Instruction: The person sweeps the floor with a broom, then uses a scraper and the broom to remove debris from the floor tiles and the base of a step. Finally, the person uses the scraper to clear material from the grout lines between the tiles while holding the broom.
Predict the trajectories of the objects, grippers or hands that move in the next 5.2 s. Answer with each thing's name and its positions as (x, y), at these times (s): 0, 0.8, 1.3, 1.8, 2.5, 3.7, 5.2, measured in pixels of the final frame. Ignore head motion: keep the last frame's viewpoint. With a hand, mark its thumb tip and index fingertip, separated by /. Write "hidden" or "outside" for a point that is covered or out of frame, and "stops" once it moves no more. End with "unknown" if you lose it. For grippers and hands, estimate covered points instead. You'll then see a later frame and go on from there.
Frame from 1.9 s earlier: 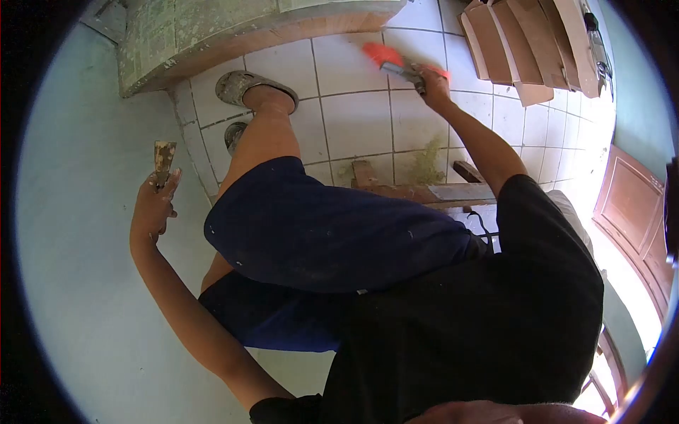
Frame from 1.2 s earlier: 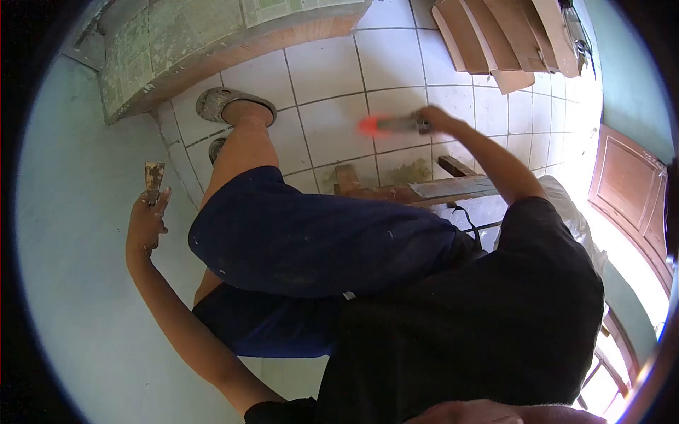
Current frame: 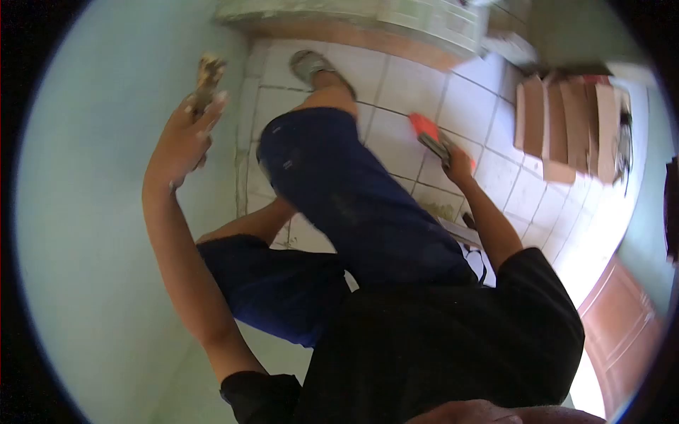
red and gray broom head: (440, 145) (377, 142) (337, 142) (308, 201) (315, 163) hidden (291, 95)
metal scraper with wooden handle: (204, 93) (179, 217) (192, 233) (190, 222) (190, 222) (188, 205) (192, 202)
left hand: (223, 93)/(215, 106) (193, 220)/(188, 220) (209, 240)/(199, 234) (205, 228)/(197, 227) (205, 227)/(197, 227) (201, 213)/(200, 217) (196, 207)/(200, 216)
right hand: (444, 159)/(446, 145) (330, 135)/(329, 125) (347, 166)/(348, 157) (325, 199)/(318, 192) (329, 174)/(325, 164) (421, 91)/(426, 79) (293, 114)/(298, 109)

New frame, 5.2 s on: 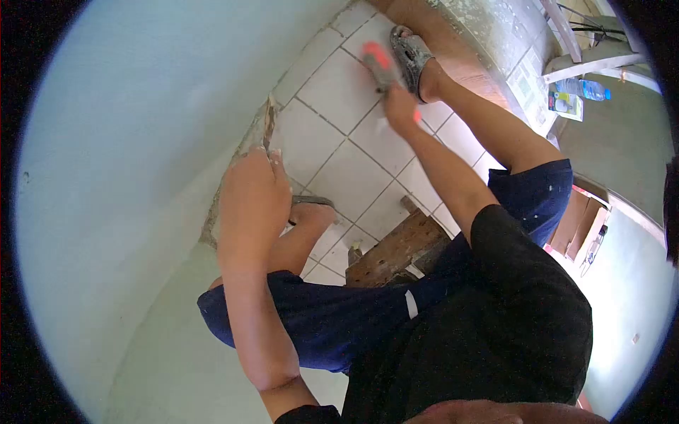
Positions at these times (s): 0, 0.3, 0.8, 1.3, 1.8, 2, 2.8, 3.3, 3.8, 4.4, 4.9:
red and gray broom head: (388, 79) (327, 131) (365, 69) (279, 159) (292, 128) (299, 180) (287, 200) (368, 131) (346, 139) (343, 202) (358, 217)
metal scraper with wooden handle: (267, 141) (264, 139) (237, 161) (239, 168) (222, 186) (221, 187) (194, 228) (214, 271) (259, 246) (294, 211) (363, 171)
left hand: (276, 154)/(265, 170) (273, 152)/(261, 166) (248, 170)/(240, 191) (243, 176)/(242, 194) (226, 197)/(226, 212) (227, 198)/(227, 211) (204, 240)/(206, 251) (225, 286)/(228, 296) (269, 263)/(262, 279) (306, 225)/(283, 235) (368, 169)/(372, 179)
right hand: (378, 99)/(384, 97) (328, 155)/(329, 147) (362, 84)/(365, 76) (297, 165)/(294, 157) (289, 145)/(290, 142) (271, 195)/(268, 189) (305, 207)/(303, 193) (367, 154)/(372, 148) (362, 159)/(361, 149) (359, 202)/(355, 190) (365, 206)/(365, 204)

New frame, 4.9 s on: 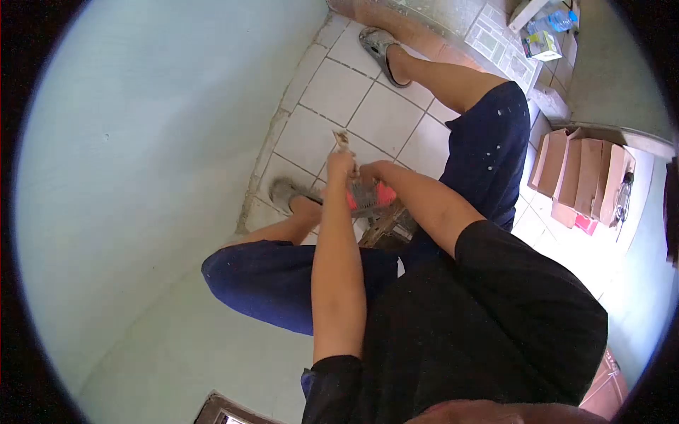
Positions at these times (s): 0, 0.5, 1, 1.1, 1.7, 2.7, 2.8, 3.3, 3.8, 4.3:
red and gray broom head: (364, 197) (351, 186) stops
metal scraper with wooden handle: (343, 147) (359, 143) (364, 139) (363, 138) (361, 137) (384, 115) (382, 102) (350, 132) (337, 124) (363, 156)
left hand: (346, 145)/(354, 153) (357, 142)/(361, 145) (361, 137)/(371, 149) (359, 136)/(370, 148) (356, 133)/(362, 149) (381, 104)/(380, 120) (379, 98)/(379, 112) (349, 129)/(359, 139) (334, 121)/(342, 126) (359, 153)/(367, 167)
right hand: (366, 185)/(367, 184) (356, 138)/(357, 144) (362, 137)/(368, 142) (358, 136)/(364, 140) (361, 135)/(366, 139) (385, 111)/(388, 115) (383, 101)/(383, 105) (348, 125)/(352, 131) (330, 115)/(341, 120) (350, 145)/(365, 147)

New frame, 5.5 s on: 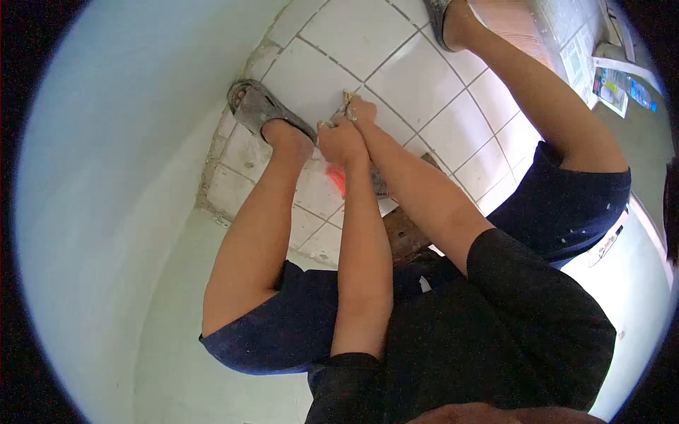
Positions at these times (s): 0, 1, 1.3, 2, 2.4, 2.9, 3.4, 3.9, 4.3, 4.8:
metal scraper with wooden handle: (344, 108) (360, 108) (362, 104) (369, 88) (379, 95) (411, 39) (408, 40) (403, 46) (403, 32) (392, 19)
left hand: (337, 118)/(333, 128) (354, 114)/(348, 122) (355, 113)/(350, 121) (361, 101)/(356, 107) (377, 106)/(373, 116) (357, 69)/(313, 78) (366, 77)/(307, 69) stops
right hand: (350, 94)/(350, 109) (359, 98)/(366, 107) (366, 90)/(366, 102) (368, 76)/(368, 91) (378, 79)/(378, 90) (413, 27)/(409, 29) (415, 28)/(410, 27) (412, 27)/(406, 29) (408, 17)/(403, 22) (396, 2)/(392, 8)

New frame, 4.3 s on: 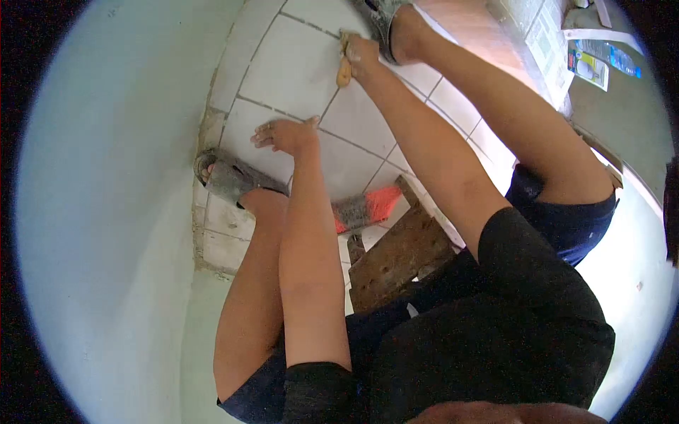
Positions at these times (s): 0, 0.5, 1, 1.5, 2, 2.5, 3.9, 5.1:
metal scraper with wooden handle: (345, 59) (328, 50) (373, 89) (352, 115) (325, 90) (339, 125) (331, 127) (301, 122)
left hand: (315, 119)/(255, 132) (315, 118)/(256, 130) (315, 117)/(256, 131) (311, 122)/(255, 138) (289, 154)/(251, 178) (289, 150)/(238, 168) stops
right hand: (346, 40)/(342, 48) (328, 30)/(325, 38) (351, 64)/(360, 74) (331, 97)/(341, 107) (309, 81)/(318, 92) (311, 116)/(328, 112) (305, 112)/(318, 114) (284, 107)/(296, 113)

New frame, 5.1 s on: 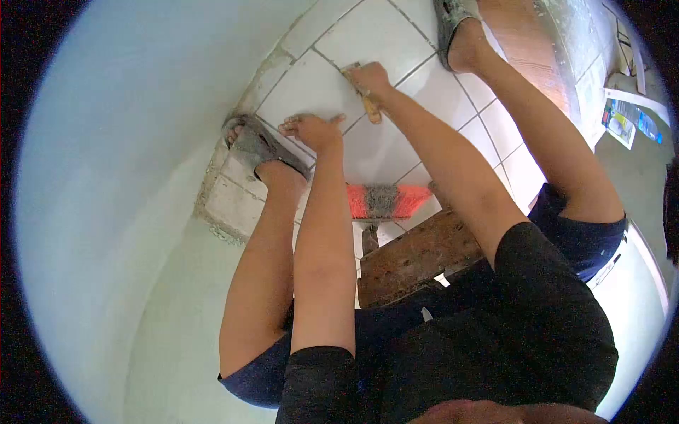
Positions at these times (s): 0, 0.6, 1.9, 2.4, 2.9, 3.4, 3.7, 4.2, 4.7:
metal scraper with wooden handle: (364, 93) (407, 93) (371, 56) (389, 119) (390, 160) (375, 160) (358, 149) (365, 115) (350, 103)
left hand: (341, 118)/(287, 120) (342, 122)/(286, 117) (343, 120)/(286, 118) (337, 125)/(284, 123) (321, 147)/(278, 158) (337, 159)/(287, 168) stops
right hand: (354, 74)/(361, 85) (398, 60)/(402, 73) (355, 38)/(362, 47) (372, 105)/(379, 112) (374, 154)/(383, 151) (369, 164)/(372, 144) (359, 156)/(356, 140) (365, 118)/(367, 114) (355, 111)/(352, 100)

